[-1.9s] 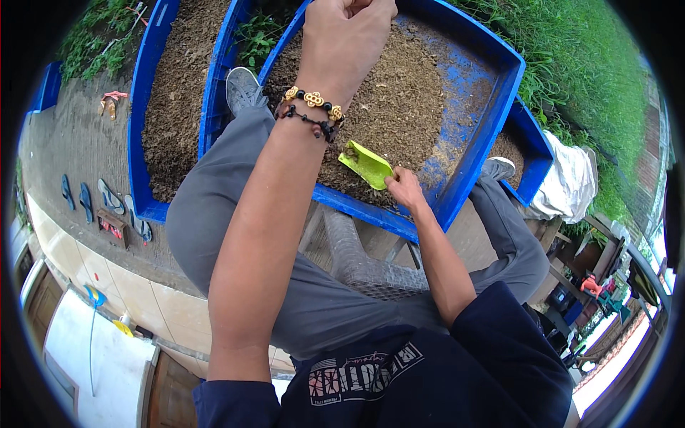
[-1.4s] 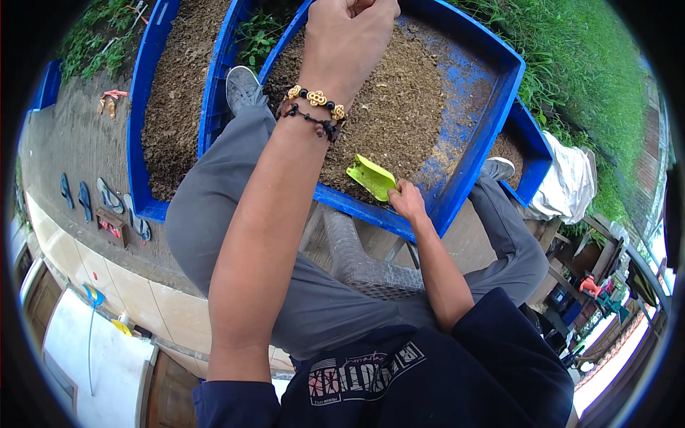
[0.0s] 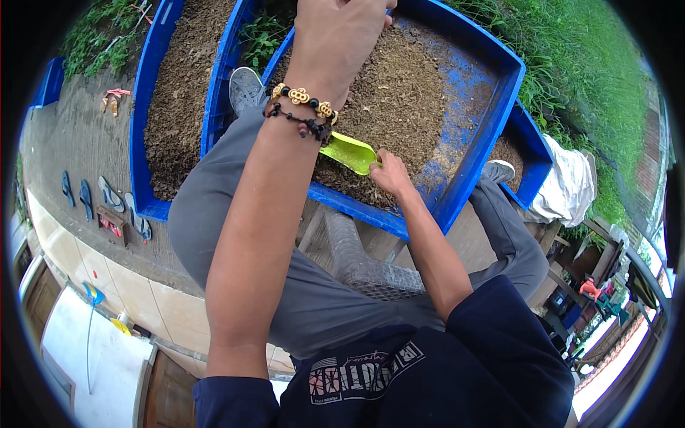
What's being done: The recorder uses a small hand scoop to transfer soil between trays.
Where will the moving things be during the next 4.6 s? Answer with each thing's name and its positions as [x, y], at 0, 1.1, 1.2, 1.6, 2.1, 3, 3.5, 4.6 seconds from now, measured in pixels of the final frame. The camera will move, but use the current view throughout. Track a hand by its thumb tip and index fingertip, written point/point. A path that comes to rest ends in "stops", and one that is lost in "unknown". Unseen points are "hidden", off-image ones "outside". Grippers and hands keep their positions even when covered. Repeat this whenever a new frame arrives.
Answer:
lime green hand scoop: [351, 154] [353, 154] [355, 153] [354, 128] [366, 177] [349, 170] [364, 186] [341, 183]
right hand: [375, 165]/[379, 161] [372, 170]/[378, 164] [375, 167]/[380, 162] [381, 145]/[389, 142] [384, 191]/[390, 186] [366, 186]/[373, 182] [385, 200]/[391, 194] [358, 194]/[365, 192]

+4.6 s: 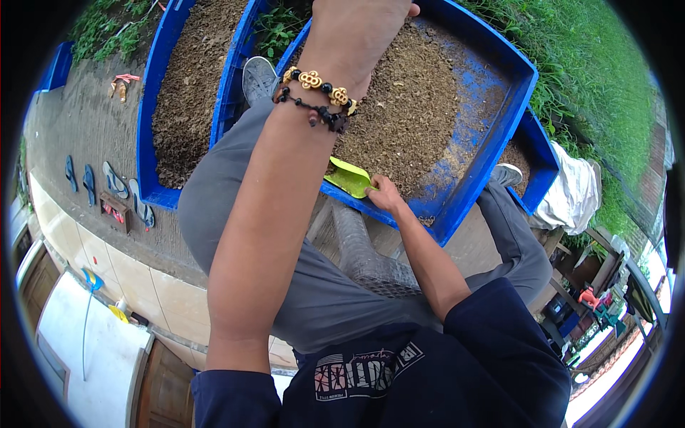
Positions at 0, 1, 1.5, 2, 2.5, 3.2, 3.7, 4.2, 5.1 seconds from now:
lime green hand scoop: [350, 178] [374, 184] [364, 179] [350, 175] [371, 135] [384, 172] [366, 146] [383, 118] [377, 129]
right hand: [367, 190]/[374, 188] [393, 197]/[400, 192] [383, 195]/[388, 189] [368, 190]/[375, 188] [390, 154]/[399, 154] [398, 188]/[404, 188] [381, 161]/[387, 161] [402, 134]/[409, 135] [396, 142]/[403, 139]

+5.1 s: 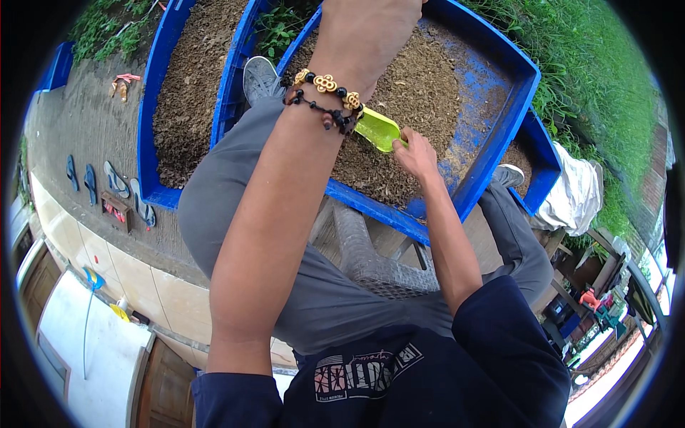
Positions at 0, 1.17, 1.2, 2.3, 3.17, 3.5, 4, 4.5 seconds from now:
lime green hand scoop: [378, 129] [380, 148] [378, 145] [386, 151] [385, 119] [402, 147] [382, 132] [381, 124]
right hand: [397, 142]/[404, 139] [398, 167]/[408, 169] [396, 165]/[406, 166] [401, 167]/[412, 167] [404, 130]/[415, 131] [417, 160]/[428, 158] [396, 149]/[407, 150] [396, 134]/[406, 133]

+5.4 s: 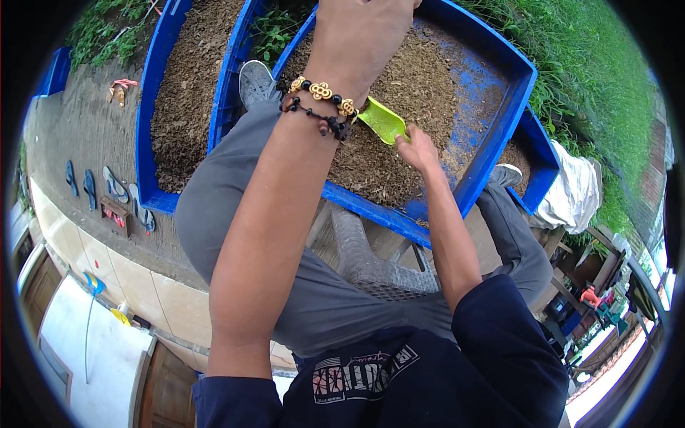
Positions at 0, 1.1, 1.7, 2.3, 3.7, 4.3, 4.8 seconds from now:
lime green hand scoop: [383, 121] [405, 107] [384, 110] [404, 96] [411, 87] [396, 82] [395, 83]
right hand: [400, 138]/[410, 135] [424, 119]/[432, 119] [401, 122]/[408, 121] [425, 110]/[433, 110] [427, 94]/[437, 99] [415, 90]/[423, 93] [420, 89]/[425, 87]

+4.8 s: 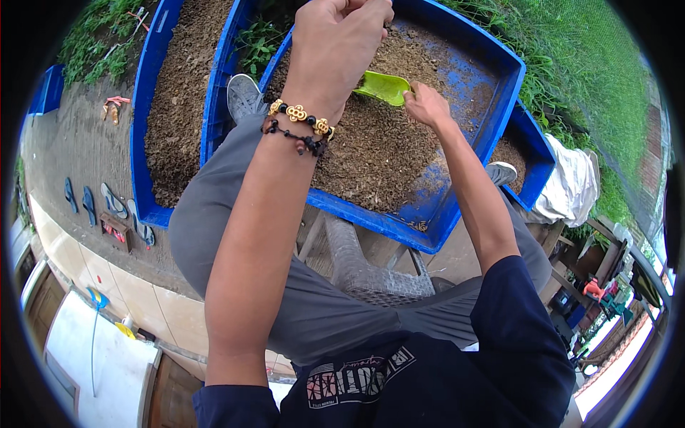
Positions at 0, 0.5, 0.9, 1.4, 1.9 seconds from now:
lime green hand scoop: [384, 88] [399, 76] [393, 64] [426, 72] [419, 59]
right hand: [409, 93]/[414, 90] [420, 83]/[425, 82] [412, 65]/[418, 66] [435, 93]/[444, 95] [415, 86]/[423, 83]

